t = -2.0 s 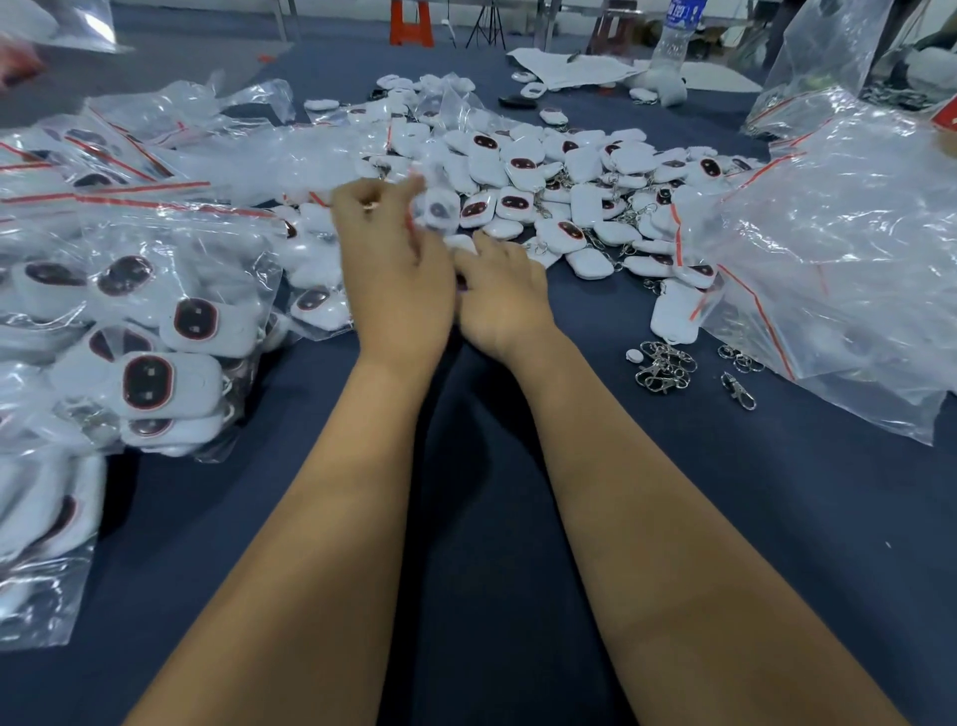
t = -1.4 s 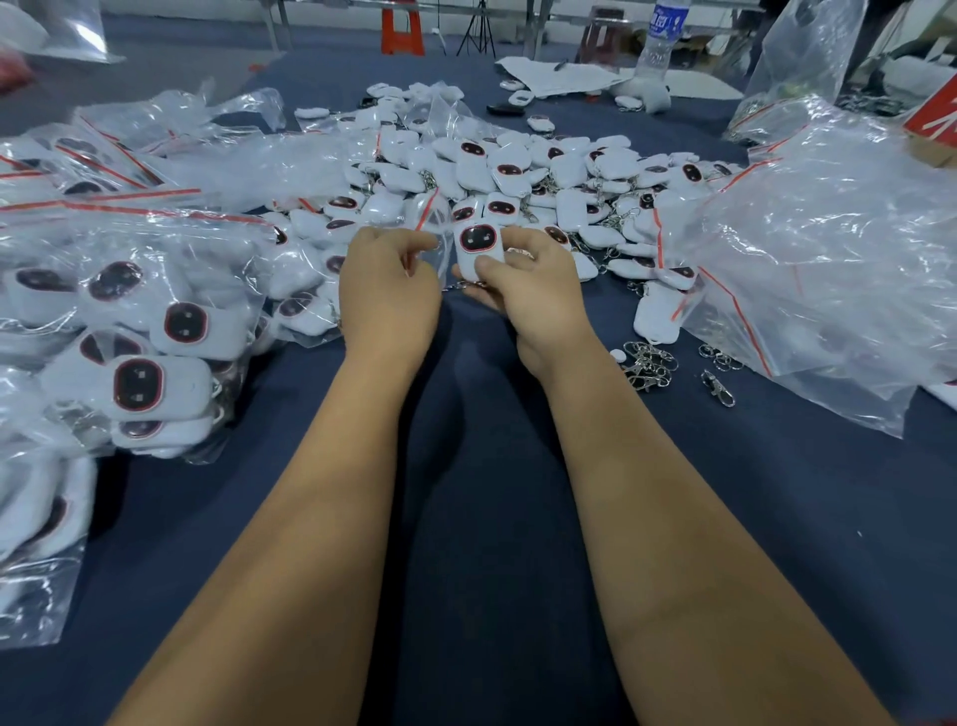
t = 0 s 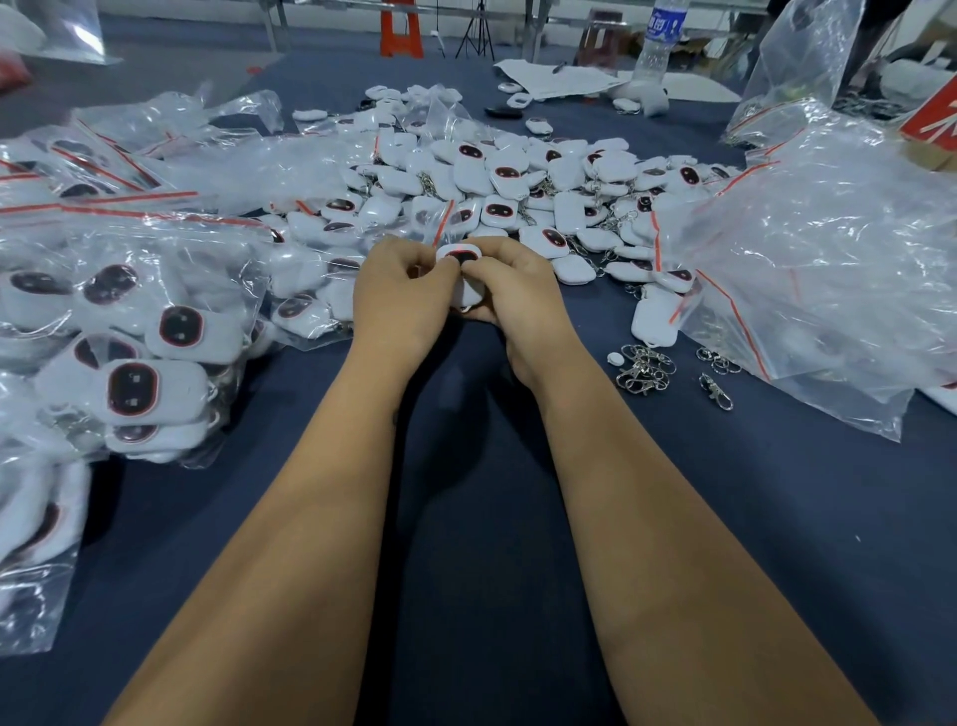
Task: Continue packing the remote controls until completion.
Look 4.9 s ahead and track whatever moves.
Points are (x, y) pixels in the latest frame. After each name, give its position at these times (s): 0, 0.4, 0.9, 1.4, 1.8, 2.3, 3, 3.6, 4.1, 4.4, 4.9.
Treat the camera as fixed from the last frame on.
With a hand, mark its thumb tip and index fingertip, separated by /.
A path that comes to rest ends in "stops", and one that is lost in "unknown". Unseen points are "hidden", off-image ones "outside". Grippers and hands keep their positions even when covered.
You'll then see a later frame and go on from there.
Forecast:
clear zip bag with red seal: (335, 287) (322, 285) (333, 280) (322, 280) (358, 287) (336, 288) (346, 283) (349, 283) (347, 283) (346, 285) (335, 285)
white keychain remote: (462, 272) (483, 230) hidden hidden hidden hidden hidden hidden hidden hidden hidden
white keychain remote: (573, 269) (573, 269) (573, 269) (550, 269) (534, 270) (485, 242) (473, 264) (476, 268) (472, 270) (475, 269) (479, 231)
left hand: (450, 259)/(456, 284) (432, 263)/(451, 234) (443, 256)/(455, 190) (390, 256)/(422, 225) (448, 282)/(474, 277) (421, 261)/(448, 240) (460, 264)/(468, 283) (462, 261)/(470, 263) (459, 260)/(464, 274) (462, 254)/(467, 264) (448, 250)/(433, 202)
right hand: (464, 275)/(448, 257) (492, 236)/(498, 226) (447, 262)/(437, 289) (555, 295)/(562, 261) (540, 277)/(544, 254) (480, 246)/(470, 250) (462, 285)/(456, 263) (476, 258)/(460, 258) (477, 267)/(458, 263) (478, 265)/(464, 261) (487, 242)/(509, 228)

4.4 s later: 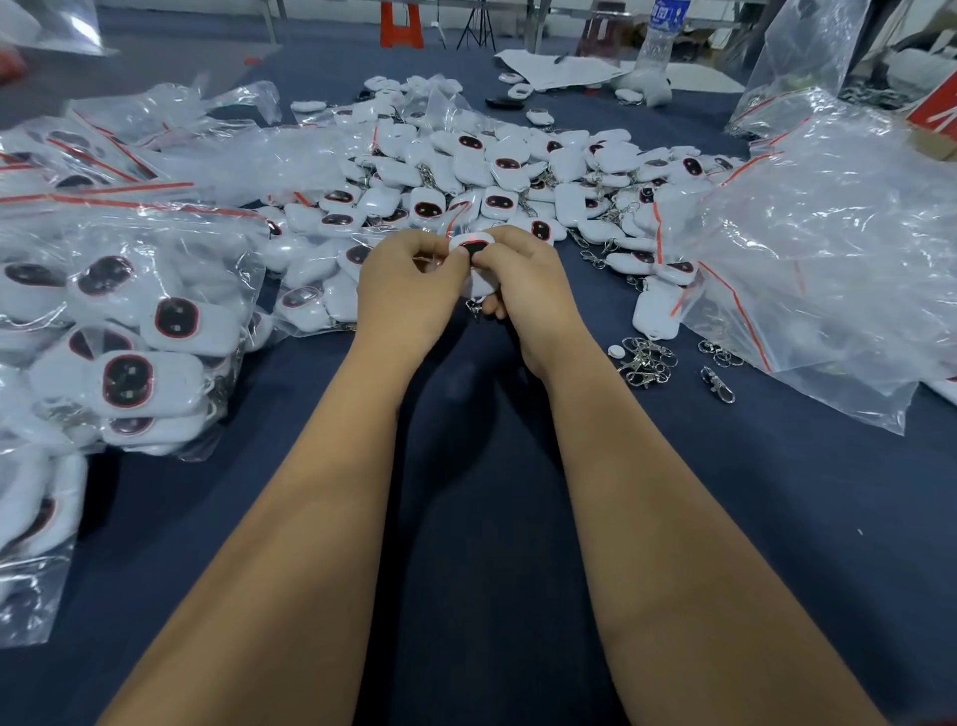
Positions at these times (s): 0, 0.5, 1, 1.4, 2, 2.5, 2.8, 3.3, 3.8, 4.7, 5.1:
clear zip bag with red seal: (344, 277) (333, 277) (401, 236) (360, 276) (344, 276) (352, 279) stops
white keychain remote: (474, 260) (479, 222) hidden hidden hidden hidden hidden hidden hidden hidden hidden
white keychain remote: hidden hidden hidden hidden (537, 258) (545, 242) (493, 243) (484, 240) (483, 245) (480, 259) (478, 259)
left hand: (462, 246)/(466, 256) (447, 241)/(432, 192) (363, 207)/(367, 177) (441, 278)/(468, 270) (424, 282)/(449, 275) (459, 280)/(485, 271) (474, 251)/(473, 292) (464, 250)/(457, 288) (448, 269)/(478, 240) (469, 253)/(479, 258) (468, 252)/(471, 258)
right hand: (477, 257)/(464, 252) (487, 234)/(509, 220) (510, 193)/(474, 203) (463, 243)/(472, 201) (521, 252)/(542, 211) (540, 256)/(542, 255) (479, 257)/(485, 234) (487, 253)/(482, 236) (480, 264)/(475, 234) (484, 251)/(468, 236) (482, 254)/(466, 234)

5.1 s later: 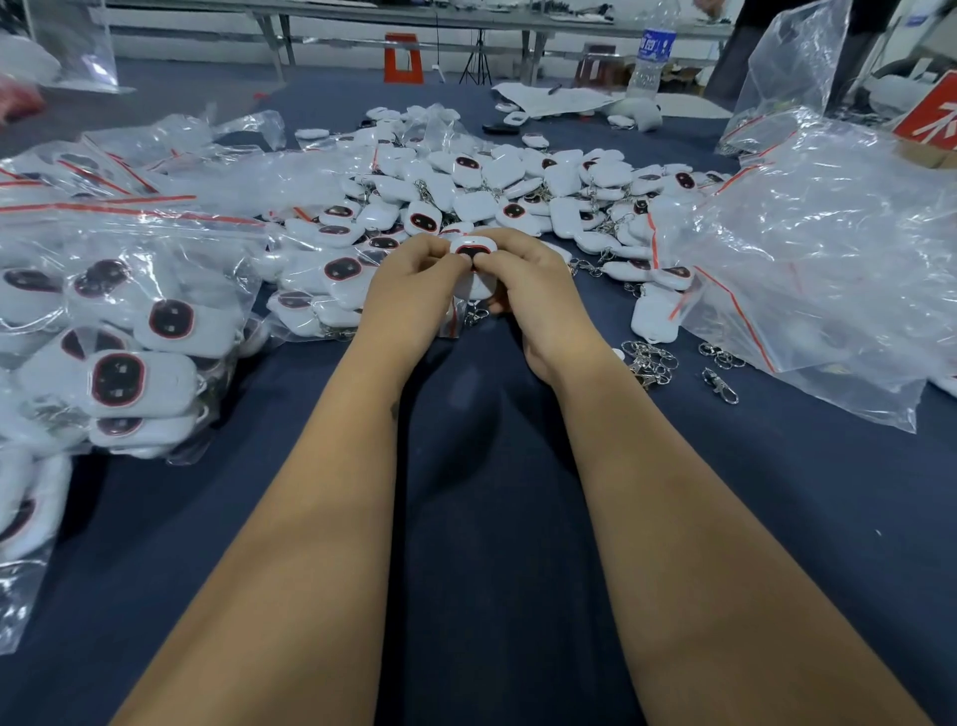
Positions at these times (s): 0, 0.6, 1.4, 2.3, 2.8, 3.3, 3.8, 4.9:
white keychain remote: (474, 263) (492, 252) hidden hidden hidden hidden hidden hidden
white keychain remote: hidden hidden hidden (501, 279) (495, 256) (489, 260) (484, 266) (476, 265)
left hand: (464, 257)/(468, 263) (457, 252)/(465, 253) (446, 239)/(454, 212) (458, 285)/(488, 282) (443, 297)/(454, 264) (471, 268)/(497, 249) (463, 266)/(494, 261) (457, 264)/(463, 290)
right hand: (478, 259)/(462, 239) (500, 240)/(491, 240) (455, 251)/(438, 262) (490, 282)/(486, 272) (498, 262)/(495, 243) (483, 273)/(487, 244) (487, 270)/(467, 244) (480, 274)/(463, 251)

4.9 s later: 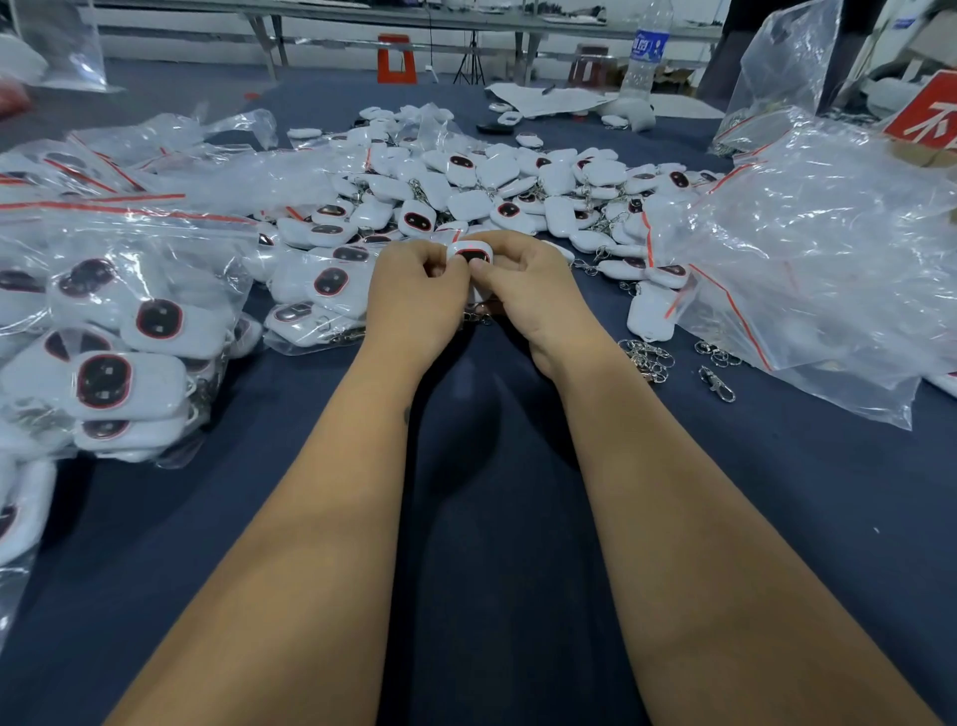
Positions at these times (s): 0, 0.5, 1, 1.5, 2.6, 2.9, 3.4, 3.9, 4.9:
white keychain remote: (471, 263) (497, 248) (469, 235) hidden hidden hidden hidden hidden hidden
white keychain remote: hidden hidden hidden hidden (498, 240) (500, 234) (479, 259) (477, 262) (495, 245)
left hand: (452, 262)/(458, 289) (445, 268)/(441, 233) (439, 246)/(439, 218) (439, 250)/(458, 228) (454, 280)/(467, 304) (452, 273)/(491, 275) (453, 257)/(467, 280) (453, 272)/(467, 284) (458, 245)/(475, 263)
right hand: (476, 272)/(458, 250) (498, 246)/(503, 226) (470, 241)/(478, 242) (477, 259)/(453, 246) (494, 259)/(494, 240) (489, 246)/(479, 247) (477, 281)/(470, 240) (479, 255)/(464, 240) (504, 240)/(500, 232)

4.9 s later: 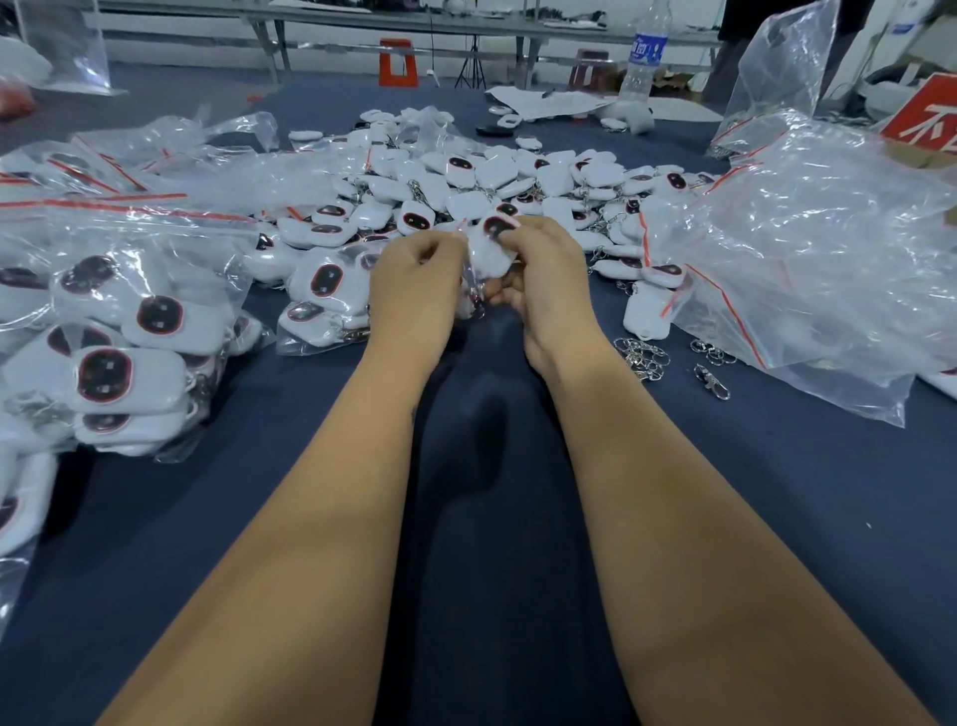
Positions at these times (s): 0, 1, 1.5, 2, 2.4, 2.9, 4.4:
white keychain remote: hidden (515, 265) (504, 265) (485, 258) (471, 247) (474, 248) (475, 259)
left hand: (456, 244)/(472, 261) (468, 283)/(493, 280) (422, 269)/(454, 252) (464, 236)/(464, 288) (452, 230)/(459, 248) (459, 239)/(478, 264) (463, 247)/(471, 269)
right hand: (501, 239)/(497, 231) (516, 289)/(514, 255) (504, 284)/(507, 249) (495, 277)/(477, 246) (471, 273)/(466, 242) (465, 280)/(475, 234) (475, 261)/(455, 241)

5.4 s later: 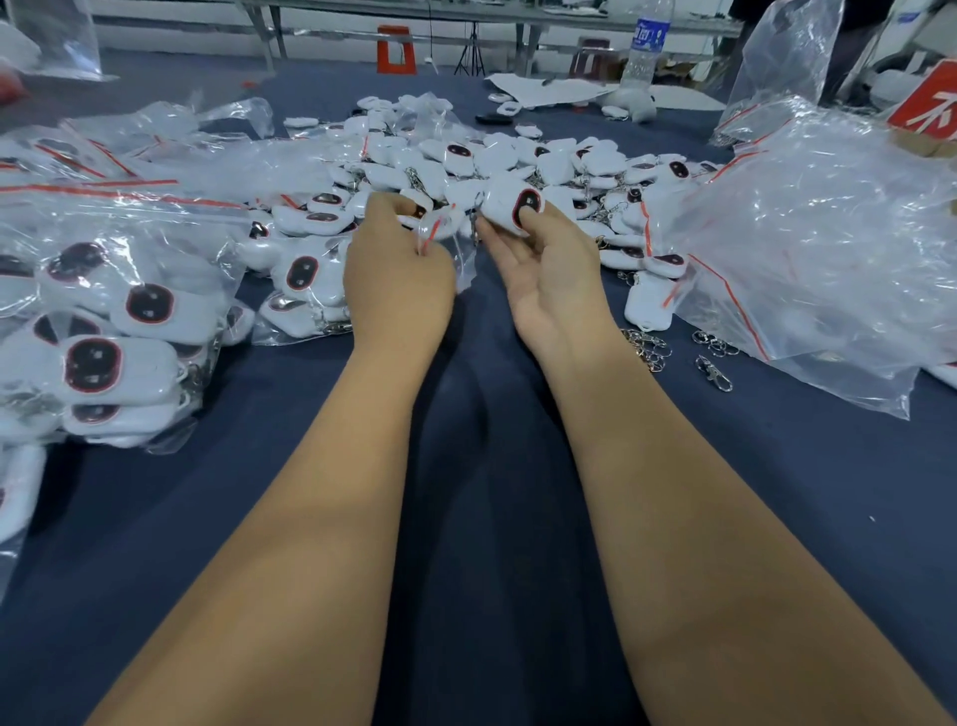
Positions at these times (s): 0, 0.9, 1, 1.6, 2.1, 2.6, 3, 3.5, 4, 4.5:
clear zip bag with red seal: (332, 281) (439, 252) (464, 266) (466, 295) (468, 301) (467, 306) stops
left hand: (422, 248)/(411, 205) (375, 212)/(380, 193) (374, 213)/(387, 236) (410, 211)/(475, 222) (392, 193)/(410, 209) (400, 214)/(408, 219) (399, 218)/(408, 225) (408, 221)/(421, 229) (439, 216)/(442, 225) (460, 231)/(450, 211)
right hand: (505, 219)/(506, 196) (494, 195)/(487, 198) (534, 184)/(538, 189) (492, 203)/(487, 218) (530, 200)/(511, 218) (521, 218)/(516, 223) (512, 218)/(509, 224) (494, 224)/(492, 225) (481, 225)/(478, 225) (463, 231)/(461, 232)

